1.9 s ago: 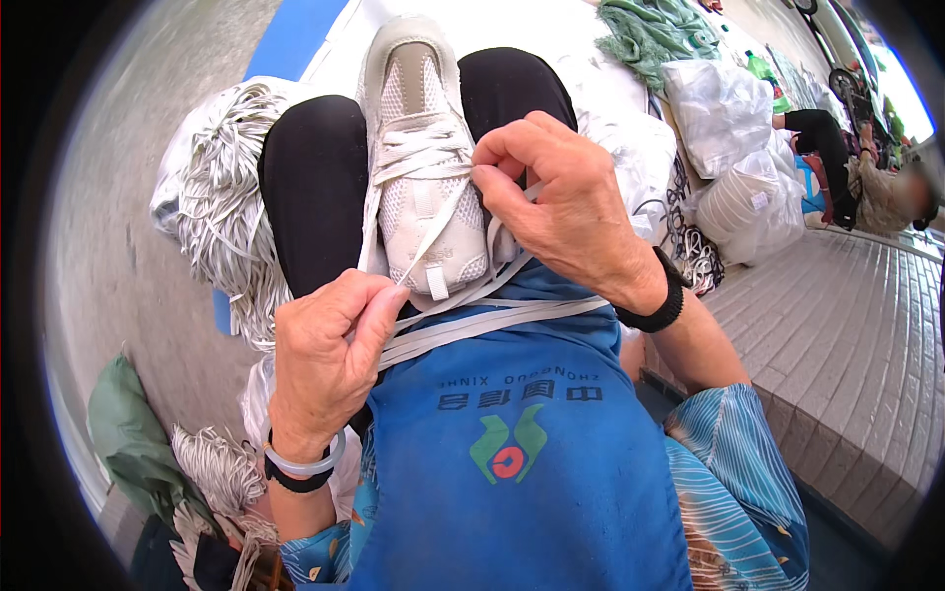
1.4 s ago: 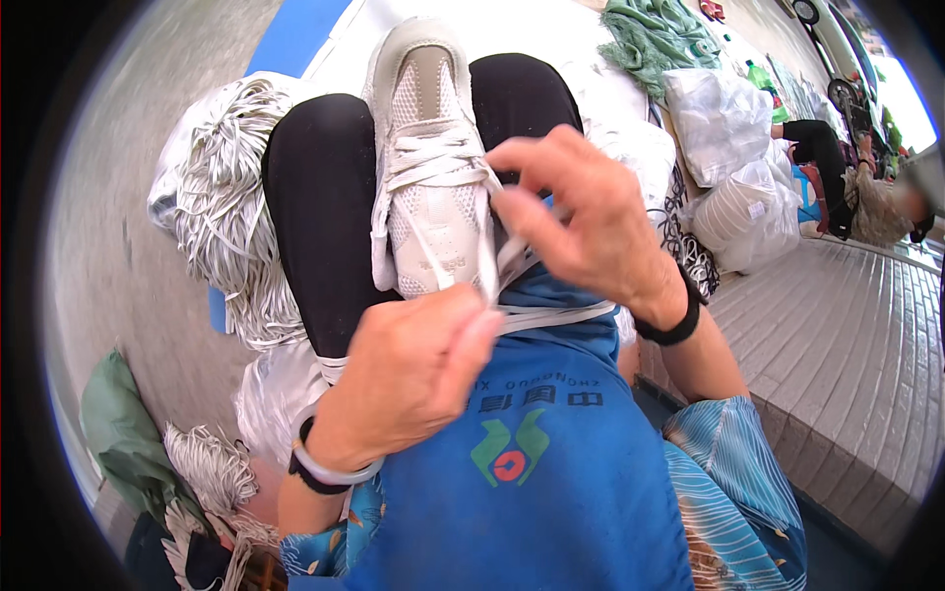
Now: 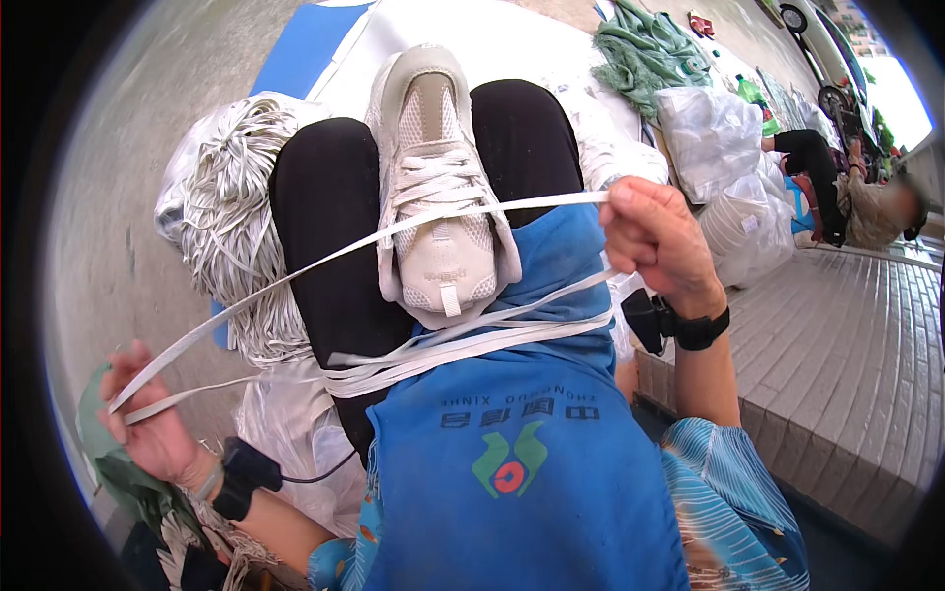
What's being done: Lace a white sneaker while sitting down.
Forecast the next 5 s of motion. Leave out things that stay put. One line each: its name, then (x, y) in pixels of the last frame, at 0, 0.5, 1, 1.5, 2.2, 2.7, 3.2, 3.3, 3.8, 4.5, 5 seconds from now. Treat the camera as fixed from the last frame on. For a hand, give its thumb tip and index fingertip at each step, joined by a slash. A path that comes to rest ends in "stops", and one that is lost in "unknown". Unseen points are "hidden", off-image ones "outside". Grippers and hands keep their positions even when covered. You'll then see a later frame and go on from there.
left hand: (107, 421)/(133, 448) (98, 456)/(101, 444) (401, 235)/(383, 221) (396, 252)/(391, 240) (344, 248)/(388, 219) (345, 235)/(365, 205) (347, 261)/(353, 241) (360, 260)/(366, 249) (356, 252)/(360, 239) (368, 223)/(369, 212) (359, 227)/(359, 214)
right hand: (620, 191)/(608, 225) (627, 165)/(623, 167) (510, 240)/(516, 223) (515, 248)/(522, 238) (535, 214)/(544, 204) (580, 203)/(583, 187) (532, 319)/(527, 309) (534, 317)/(532, 309) (601, 248)/(597, 235) (546, 275)/(542, 270) (526, 201)/(525, 194)

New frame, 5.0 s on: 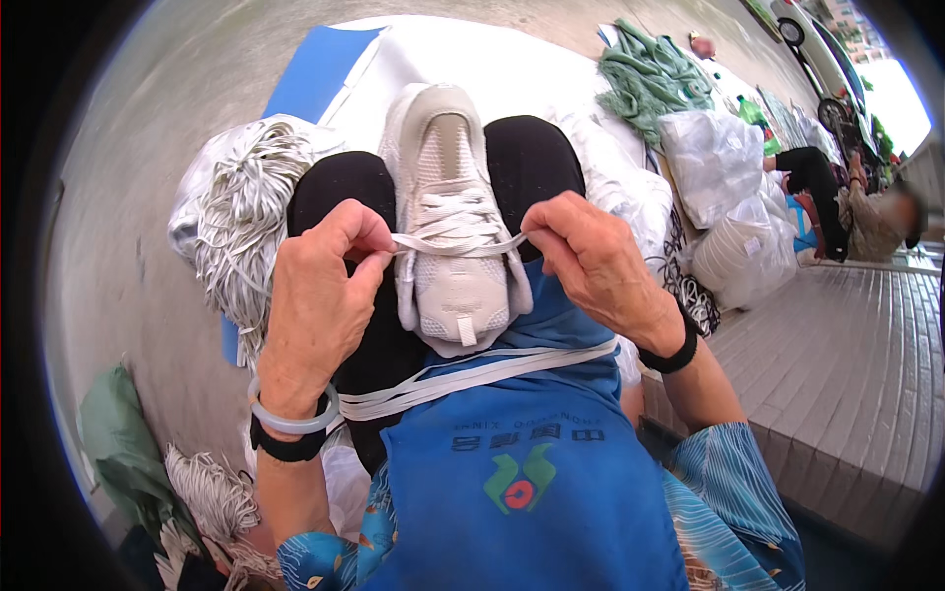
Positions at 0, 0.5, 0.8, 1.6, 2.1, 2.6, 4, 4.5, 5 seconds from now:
left hand: (379, 258)/(379, 246) (384, 255)/(374, 250) (406, 287)/(384, 251) (396, 260)/(406, 240) (429, 267)/(438, 252) (450, 309)/(459, 296) (441, 336)/(442, 328) (419, 277)/(416, 272) (423, 264)/(420, 261)
right hand: (537, 236)/(536, 230) (526, 229)/(528, 229) (527, 226)/(525, 228) (504, 274)/(515, 224) (517, 256)/(517, 229) (519, 270)/(509, 243) (510, 480)/(505, 471) (514, 299)/(502, 299) (494, 263)/(489, 246)

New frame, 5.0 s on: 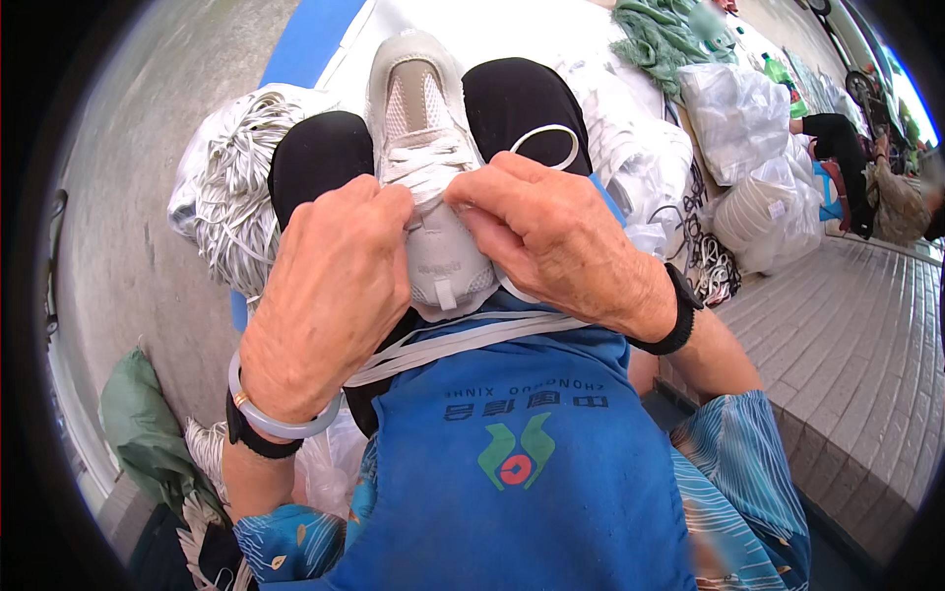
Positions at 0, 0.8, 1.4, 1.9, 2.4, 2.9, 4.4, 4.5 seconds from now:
white flat shoelace: (431, 183) (432, 190) (436, 189) (426, 195) (407, 193) (427, 193) (404, 189) (404, 188)
left hand: (395, 226)/(390, 223) (399, 232)/(404, 224) (416, 239)/(418, 214) (646, 432)/(670, 416) (435, 310)/(440, 281) (413, 230)/(405, 221) (405, 225)/(399, 214) (405, 225)/(398, 213)
right hand: (473, 221)/(466, 202) (470, 217)/(472, 200) (485, 242)/(481, 221) (564, 197)/(555, 199) (458, 181)/(456, 170) (487, 214)/(478, 200) (455, 244)/(438, 212) (457, 244)/(440, 213)

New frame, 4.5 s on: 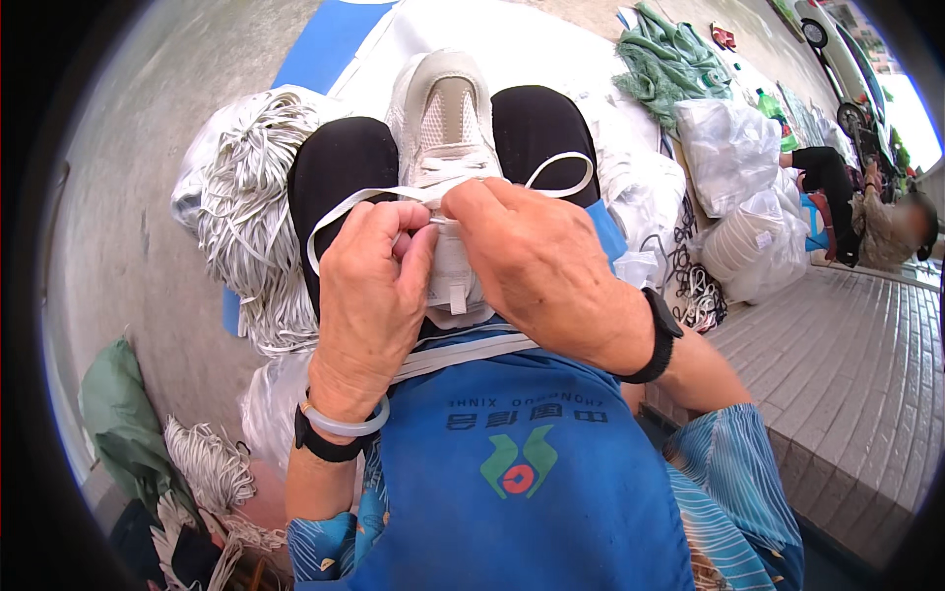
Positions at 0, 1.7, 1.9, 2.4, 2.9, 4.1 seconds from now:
white flat shoelace: (433, 197) (449, 225) stops
right hand: (478, 254)/(467, 222) (705, 209)/(695, 227) (645, 202)/(649, 204) (509, 216)/(508, 204) (515, 185)/(516, 192) (521, 232)/(517, 219)

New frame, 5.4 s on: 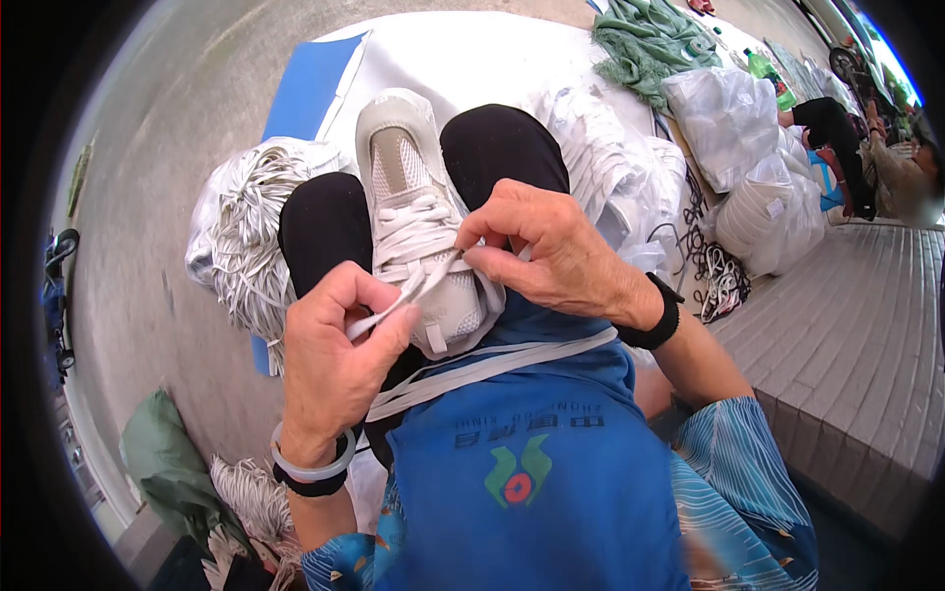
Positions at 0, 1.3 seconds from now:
left hand: (409, 313)/(395, 310) (422, 313)/(415, 293)

